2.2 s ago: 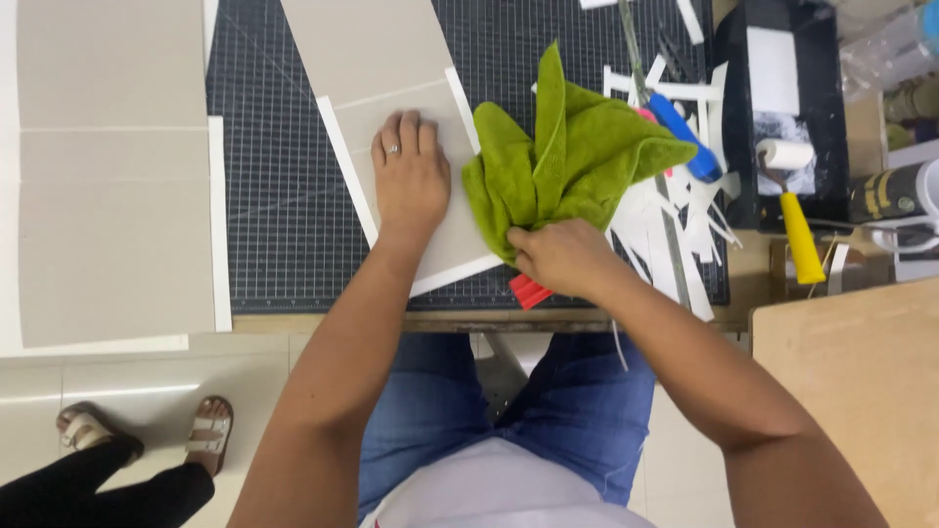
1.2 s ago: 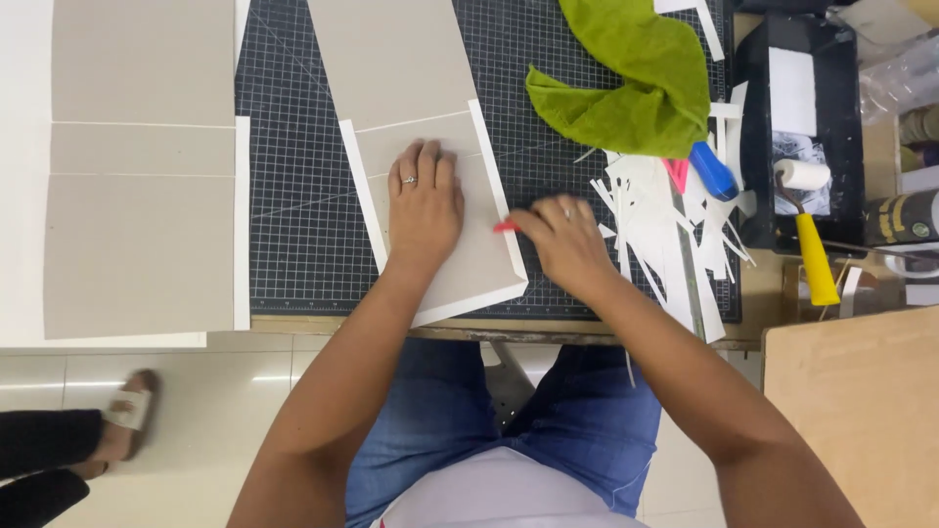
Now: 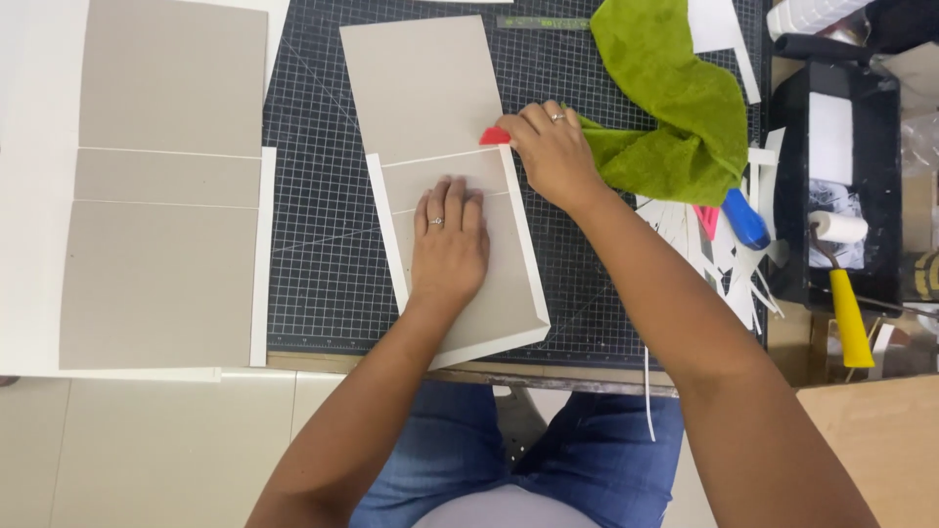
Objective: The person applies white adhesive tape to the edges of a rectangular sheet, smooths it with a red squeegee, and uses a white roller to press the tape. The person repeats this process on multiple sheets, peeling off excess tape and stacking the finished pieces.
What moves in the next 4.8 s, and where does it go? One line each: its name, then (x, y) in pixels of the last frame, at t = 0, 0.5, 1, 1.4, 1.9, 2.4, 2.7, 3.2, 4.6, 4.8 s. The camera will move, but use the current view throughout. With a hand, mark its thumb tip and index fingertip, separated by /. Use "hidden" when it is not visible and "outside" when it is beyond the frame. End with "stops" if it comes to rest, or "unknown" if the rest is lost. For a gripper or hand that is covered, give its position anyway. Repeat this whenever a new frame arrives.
grey folding board with white edging: (440, 173) (440, 173) (440, 173) (440, 173) (440, 173) (440, 173) (441, 211) (477, 182) (459, 143) (465, 156)
red squeegee: (496, 136) (501, 139) (495, 130) (537, 291) (521, 212) (705, 305) (697, 368) (607, 380) (490, 325) (536, 286)
left hand: (482, 223)/(477, 198) (481, 223)/(477, 198) (483, 223)/(478, 198) (482, 222)/(479, 200) (482, 221)/(477, 199) (483, 383)/(491, 277) (455, 400)/(475, 369) (518, 256)/(502, 261) (478, 241)/(484, 222) (495, 237)/(493, 224)
right hand: (509, 140)/(501, 126) (513, 143)/(499, 127) (508, 133)/(498, 119) (553, 295)/(535, 284) (525, 208)/(515, 193) (684, 306)/(705, 273) (684, 357)/(703, 325) (572, 342)/(592, 293) (469, 276)/(483, 216) (517, 258)/(527, 218)

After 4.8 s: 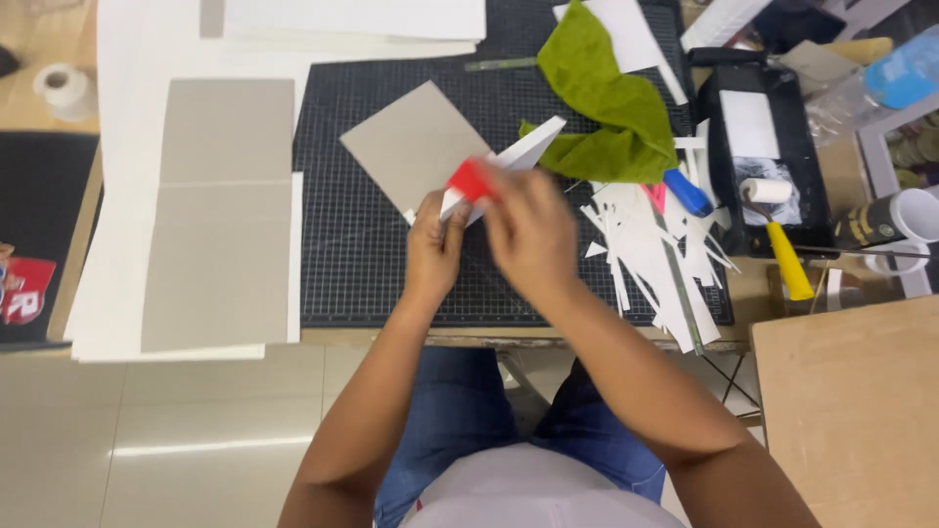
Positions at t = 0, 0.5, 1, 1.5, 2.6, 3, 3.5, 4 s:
grey folding board with white edging: (448, 161) (464, 182) (510, 230) (482, 292) (486, 289) (483, 287) stops
red squeegee: (472, 180) (639, 176) (647, 231) stops
left hand: (468, 204)/(467, 196) (476, 222)/(481, 209) (600, 308)/(580, 233) (556, 214)/(557, 198) (551, 208)/(544, 213) (552, 206)/(552, 200) (557, 186)/(550, 190) (574, 172)/(570, 173)
right hand: (478, 201)/(478, 167) (644, 188)/(653, 156) (549, 290)/(583, 244) (547, 236)/(544, 218) (572, 216)/(576, 213) (560, 217)/(561, 210) (561, 214)/(561, 209) (561, 210)/(557, 204)

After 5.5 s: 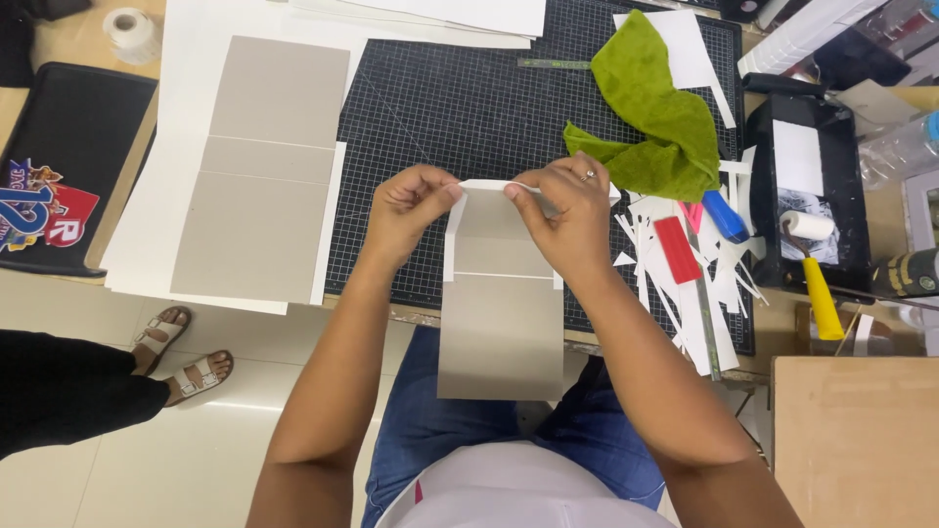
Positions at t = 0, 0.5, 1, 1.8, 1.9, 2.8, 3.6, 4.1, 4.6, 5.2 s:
grey folding board with white edging: (502, 273) (499, 272) (497, 270) (525, 260) (531, 259) (546, 260) (541, 256) (537, 250) (526, 258) (520, 267)
white roller with yellow handle: (814, 271) (814, 271) (814, 271) (814, 271) (814, 271) (844, 204) (829, 201) (688, 215) (618, 197) (584, 197)
left hand: (464, 188)/(463, 181) (458, 189)/(460, 179) (460, 186)/(461, 181) (537, 165)/(512, 170) (544, 169)/(514, 167) (546, 171)/(518, 163) (538, 168)/(514, 168) (547, 152)/(524, 166) (523, 194)/(526, 178) (523, 198)/(530, 168)
right hand: (510, 185)/(512, 188) (511, 185)/(513, 185) (509, 188)/(511, 187) (539, 203)/(547, 156) (542, 206)/(551, 161) (826, 222)/(838, 203) (826, 221)/(831, 202) (726, 244)/(707, 221) (653, 233)/(637, 201) (631, 229)/(607, 193)

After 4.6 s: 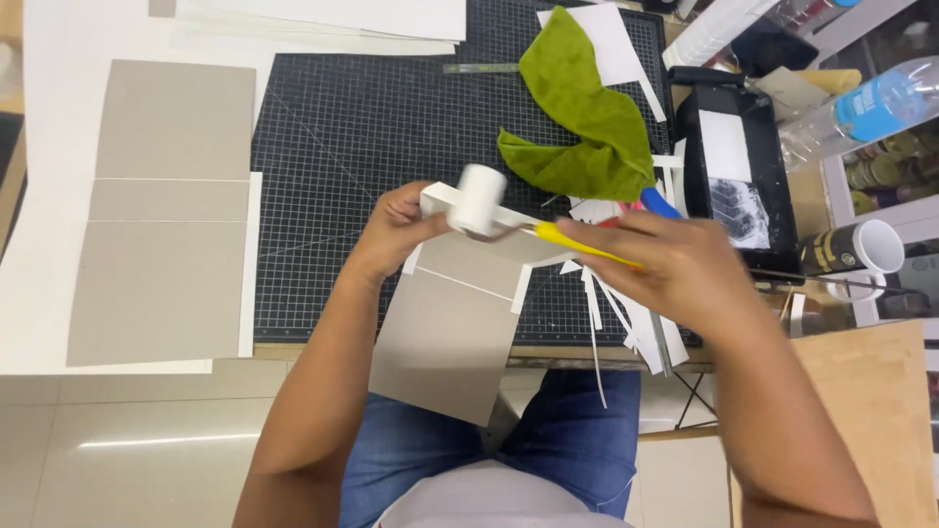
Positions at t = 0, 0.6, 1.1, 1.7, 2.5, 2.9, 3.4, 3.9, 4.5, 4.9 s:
grey folding board with white edging: (464, 287) (460, 297) (456, 294) (455, 295) (458, 293) (462, 289) (472, 285) (479, 286) (478, 286) (479, 259)
white roller with yellow handle: (543, 230) (507, 234) (486, 231) (514, 238) (541, 243) (652, 272) (690, 280) (694, 267) (792, 250) (758, 263)
left hand: (453, 221)/(455, 203) (455, 224)/(459, 192) (461, 225)/(463, 210) (455, 222)/(462, 196) (455, 215)/(459, 211) (463, 215)/(461, 218) (462, 215)/(464, 213) (462, 217)/(464, 213) (462, 215)/(464, 209) (489, 183)/(490, 163)
right hand: (586, 257)/(565, 229) (564, 256)/(534, 224) (548, 251)/(513, 219) (574, 261)/(541, 228) (589, 267)/(561, 235) (713, 305)/(682, 267) (751, 322)/(722, 269) (740, 310)/(726, 267) (789, 276)/(806, 257) (653, 279)/(692, 238)

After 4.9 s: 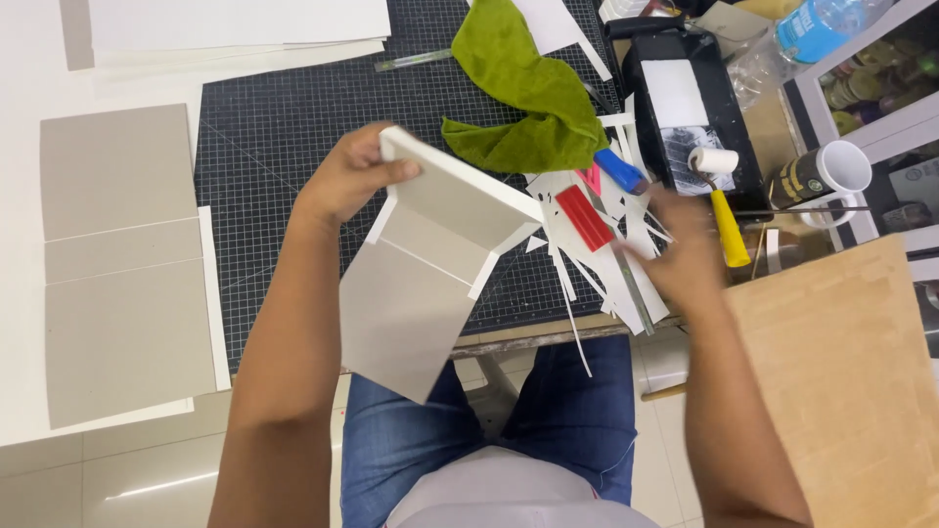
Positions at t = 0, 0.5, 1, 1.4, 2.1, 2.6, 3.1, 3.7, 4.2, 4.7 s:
grey folding board with white edging: (425, 252) (446, 202) (377, 191) (370, 178) (367, 178) (354, 183) (349, 186) (374, 188) (389, 190) (392, 192)
red squeegee: (584, 217) (584, 217) (584, 217) (584, 217) (583, 205) (420, 212) (367, 203) (380, 187) (571, 208) (557, 256)
left hand: (421, 175)/(416, 155) (543, 301)/(459, 176) (374, 236)/(308, 187) (368, 204)/(290, 182) (343, 179)/(287, 160) (343, 190)/(292, 166) (377, 235)/(288, 171) (382, 216)/(292, 171) (379, 215)/(295, 170) (377, 212)/(303, 170)
right hand: (611, 240)/(642, 192) (489, 256)/(501, 233) (433, 192)/(458, 133) (428, 166)/(438, 141) (581, 216)/(603, 204) (440, 212)/(450, 173) (400, 202)/(396, 157) (413, 187)/(408, 143) (578, 217)/(586, 187) (482, 198)/(477, 190)

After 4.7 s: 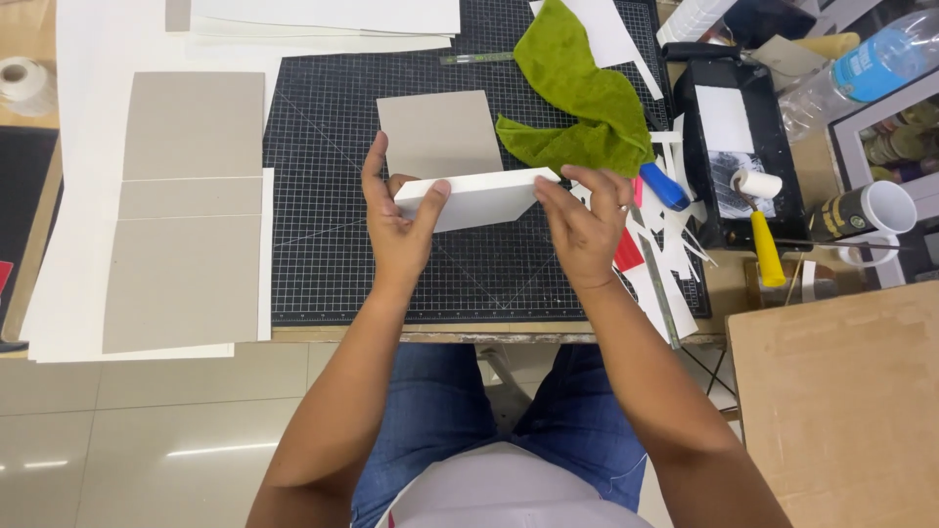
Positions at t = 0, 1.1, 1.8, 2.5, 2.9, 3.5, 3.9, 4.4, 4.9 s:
grey folding board with white edging: (458, 173) (454, 162) (454, 165) (464, 170) (462, 167) (442, 171) (431, 166) (423, 158) (444, 161)
left hand: (442, 190)/(380, 141) (523, 174)/(511, 173) (518, 177)/(509, 176) (486, 181)/(479, 175) (465, 182)/(462, 171) (439, 190)/(432, 184) (420, 187)/(413, 183) (416, 186)/(416, 178) (410, 174)/(410, 171)
right hand: (539, 191)/(537, 181) (536, 176)/(534, 166) (541, 172)/(542, 168) (522, 170)/(525, 169) (496, 176)/(498, 175) (463, 180)/(461, 173) (446, 180)/(447, 179) (425, 181)/(431, 178) (519, 166)/(526, 156)

